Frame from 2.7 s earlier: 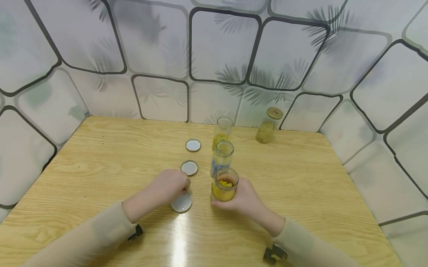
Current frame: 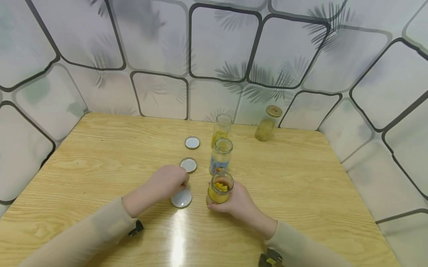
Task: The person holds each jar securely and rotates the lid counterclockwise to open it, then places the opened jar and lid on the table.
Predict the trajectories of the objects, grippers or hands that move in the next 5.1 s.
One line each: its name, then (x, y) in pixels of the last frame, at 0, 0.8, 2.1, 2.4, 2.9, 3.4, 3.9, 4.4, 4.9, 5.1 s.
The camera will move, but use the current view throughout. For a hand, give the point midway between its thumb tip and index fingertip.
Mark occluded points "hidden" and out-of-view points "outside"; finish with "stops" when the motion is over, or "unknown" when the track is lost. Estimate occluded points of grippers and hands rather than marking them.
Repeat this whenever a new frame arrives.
right hand: (209, 195) (210, 194) (210, 193) (210, 193) (210, 194) (212, 190) (215, 182) (222, 172) (233, 153) (239, 144)

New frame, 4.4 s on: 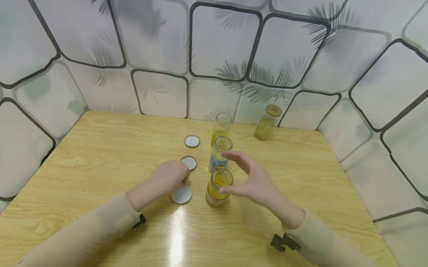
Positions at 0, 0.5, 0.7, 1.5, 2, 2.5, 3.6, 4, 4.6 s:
right hand: (221, 171) (233, 152) (239, 143) (262, 118) (273, 108) (277, 113) (267, 126) (265, 124) (265, 123)

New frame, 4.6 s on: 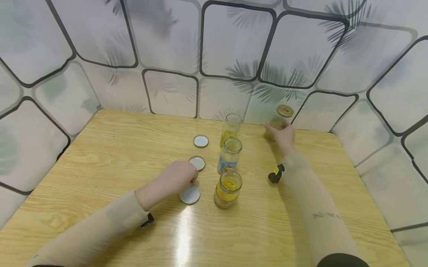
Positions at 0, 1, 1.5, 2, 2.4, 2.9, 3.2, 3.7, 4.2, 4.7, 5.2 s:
glass jar of pale fruit: (278, 124) (278, 126) (278, 127) (278, 127) (278, 127) (278, 127) (277, 124) (274, 120) (273, 117) (272, 117) (269, 123)
gold metal lid with white inside: (285, 111) (285, 114) (284, 115) (284, 115) (283, 114) (284, 111) (282, 107) (280, 103) (279, 98) (277, 95) (273, 102)
right hand: (276, 124) (273, 127) (272, 128) (272, 129) (272, 129) (273, 127) (271, 125) (267, 121) (265, 118) (260, 117) (254, 122)

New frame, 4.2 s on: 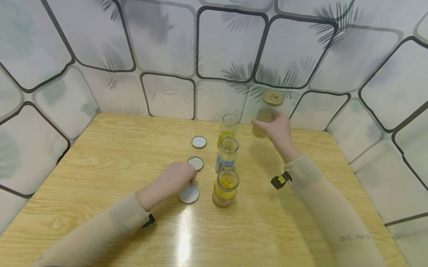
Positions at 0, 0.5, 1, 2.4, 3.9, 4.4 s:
glass jar of pale fruit: (265, 116) (263, 116) (259, 121) (255, 142) (254, 148) (253, 150)
gold metal lid with white inside: (273, 98) (270, 96) (266, 102) (262, 124) (260, 129) (258, 131)
left hand: (190, 184) (190, 183) (191, 183) (191, 184) (213, 139) (255, 128)
right hand: (260, 118) (255, 117) (250, 122) (244, 143) (242, 148) (240, 152)

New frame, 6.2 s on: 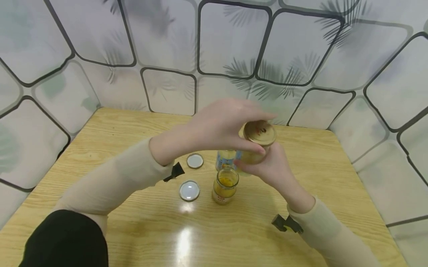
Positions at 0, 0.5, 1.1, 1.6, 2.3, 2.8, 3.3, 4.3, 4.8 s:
gold metal lid with white inside: (260, 133) (261, 132) (262, 132) (263, 124) (257, 113) (246, 110) (233, 118) (211, 131) (200, 141)
left hand: (269, 139) (260, 144) (261, 137) (261, 130) (254, 113) (246, 101) (237, 104) (214, 117) (202, 130)

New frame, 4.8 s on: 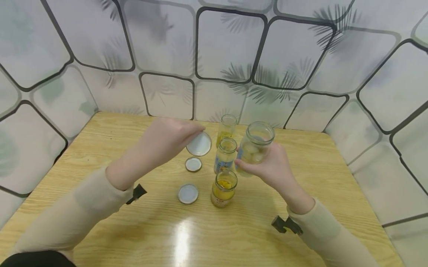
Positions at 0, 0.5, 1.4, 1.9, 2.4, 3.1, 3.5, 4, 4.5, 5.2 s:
gold metal lid with white inside: (199, 143) (191, 160) (181, 170) (176, 177) (174, 190) (178, 212) (181, 221) (181, 228) stops
left hand: (201, 132) (192, 148) (184, 160) (179, 167) (176, 181) (180, 203) (181, 213) (179, 220) (182, 218) (182, 216)

